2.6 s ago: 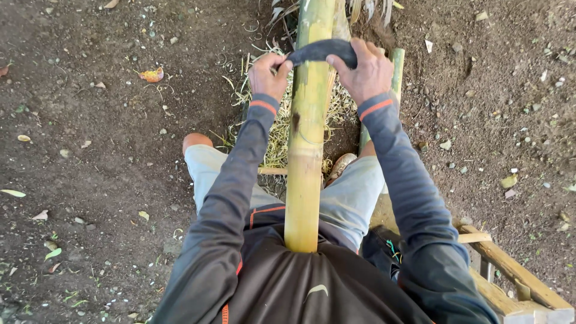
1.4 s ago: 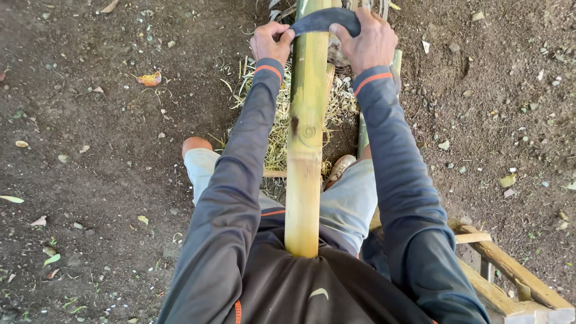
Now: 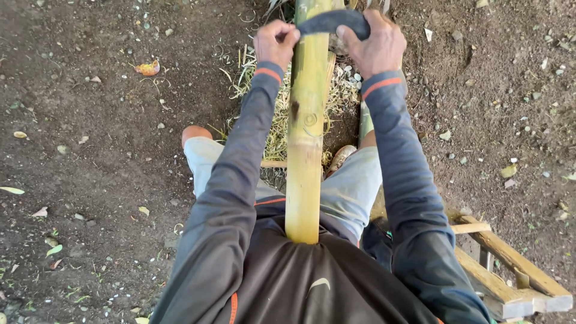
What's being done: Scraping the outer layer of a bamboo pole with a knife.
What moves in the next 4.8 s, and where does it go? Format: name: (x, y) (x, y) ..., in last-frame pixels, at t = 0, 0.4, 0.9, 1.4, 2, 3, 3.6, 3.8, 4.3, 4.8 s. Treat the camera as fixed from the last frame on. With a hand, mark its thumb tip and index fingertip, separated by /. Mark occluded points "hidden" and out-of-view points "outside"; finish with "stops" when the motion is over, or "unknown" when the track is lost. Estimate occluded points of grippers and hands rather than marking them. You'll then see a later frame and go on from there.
curved metal knife: (337, 20) (340, 79) (337, 78) (335, 35) (337, 65) (355, 66) (330, 65) (332, 49) (334, 14) (336, 22)
left hand: (297, 34)/(294, 32) (298, 90)/(294, 93) (298, 86)/(291, 87) (296, 47)/(293, 46) (300, 71)/(296, 72) (324, 159)/(311, 143) (292, 73)/(282, 52) (296, 46)/(296, 42) (301, 17)/(297, 11) (303, 24)/(296, 20)
right hand: (341, 33)/(364, 22) (341, 83)/(359, 73) (341, 87)/(360, 78) (340, 46)/(363, 37) (341, 77)/(359, 74) (363, 90)/(368, 108) (335, 77)/(357, 88) (332, 60)/(356, 65) (330, 21)/(358, 25) (333, 29)/(361, 36)

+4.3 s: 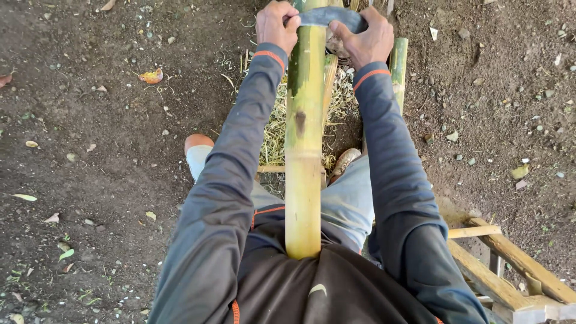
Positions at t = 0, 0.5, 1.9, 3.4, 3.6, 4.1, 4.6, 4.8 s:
curved metal knife: (333, 15) (336, 24) (342, 49) (340, 53) (339, 75) (336, 53) (333, 6) (332, 9)
left hand: (298, 18)/(294, 13) (300, 27)/(293, 23) (308, 49)/(300, 51) (302, 56)/(296, 56) (298, 81)/(292, 87) (298, 58)/(298, 57) (295, 12)/(293, 6) (295, 13)/(291, 8)
right hand: (329, 24)/(359, 26) (332, 32)/(362, 38) (339, 58)/(364, 65) (337, 59)/(366, 59) (336, 85)/(362, 85) (338, 65)/(362, 61) (334, 16)/(358, 6) (334, 22)/(359, 16)

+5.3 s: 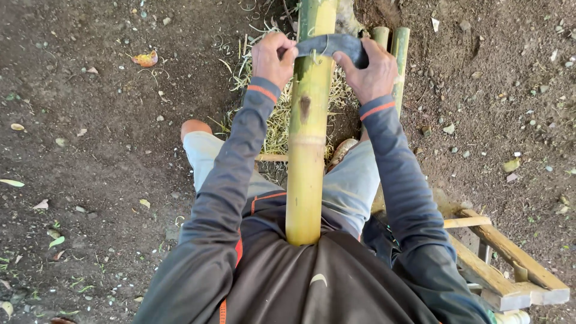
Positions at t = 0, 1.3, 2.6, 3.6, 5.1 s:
curved metal knife: (334, 43) outside outside (329, 41) (397, 60)
left hand: (295, 48)/(289, 46) (298, 11)/(294, 5) outside (291, 54)/(287, 52) (324, 125)/(303, 101)
right hand: (335, 54)/(361, 44) (336, 10)/(362, 5) outside (329, 55)/(354, 47) (402, 75)/(414, 93)

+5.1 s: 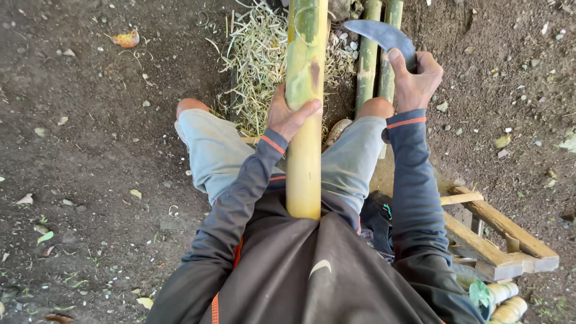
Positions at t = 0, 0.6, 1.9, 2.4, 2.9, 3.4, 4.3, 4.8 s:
curved metal knife: (389, 36) (401, 19) (341, 3) outside outside outside outside (328, 25)
left hand: (317, 103)/(295, 81) (323, 96)/(327, 91) (326, 30)/(313, 10) outside outside outside outside (297, 23)/(289, 19)
right hand: (394, 51)/(406, 69) (407, 37)/(413, 58) (346, 20)/(360, 40) (338, 13)/(354, 36) (329, 0)/(349, 22) outside outside/(351, 2) (324, 36)/(344, 46)

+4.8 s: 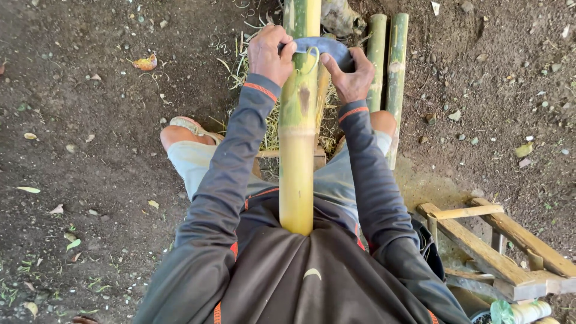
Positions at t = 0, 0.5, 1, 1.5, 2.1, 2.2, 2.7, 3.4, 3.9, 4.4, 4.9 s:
curved metal knife: (325, 46) (327, 66) outside outside (332, 25) (329, 35) (327, 86) outside outside (329, 28) (328, 92)
left hand: (294, 46)/(285, 43) (294, 75)/(289, 77) outside unknown
right hand: (322, 57)/(343, 65) (327, 77)/(348, 80) outside outside (326, 34)/(351, 40) (326, 44)/(350, 50) (330, 95)/(350, 97) outside outside (323, 37)/(348, 35) (331, 97)/(341, 89)

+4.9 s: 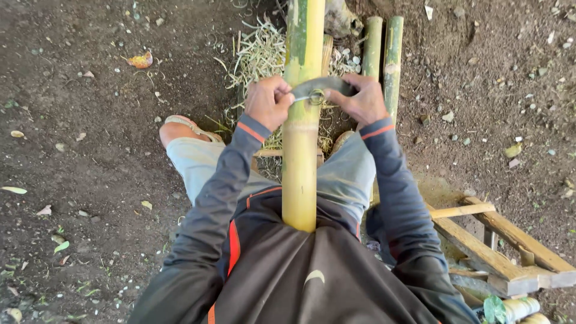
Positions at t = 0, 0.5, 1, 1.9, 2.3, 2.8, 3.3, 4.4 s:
curved metal knife: (326, 85) (323, 11) outside outside (328, 39) (329, 93) (329, 20) (325, 55)
left hand: (288, 94)/(287, 91) (284, 19)/(284, 12) outside (291, 0)/outside (290, 44)/(284, 43) (286, 97)/(283, 100) (288, 29)/(288, 22) (284, 64)/(279, 65)
right hand: (329, 89)/(338, 81) (327, 25)/(344, 14) outside (335, 6)/outside (333, 51)/(352, 37) (331, 102)/(349, 86) (333, 30)/(349, 13) (330, 68)/(352, 55)

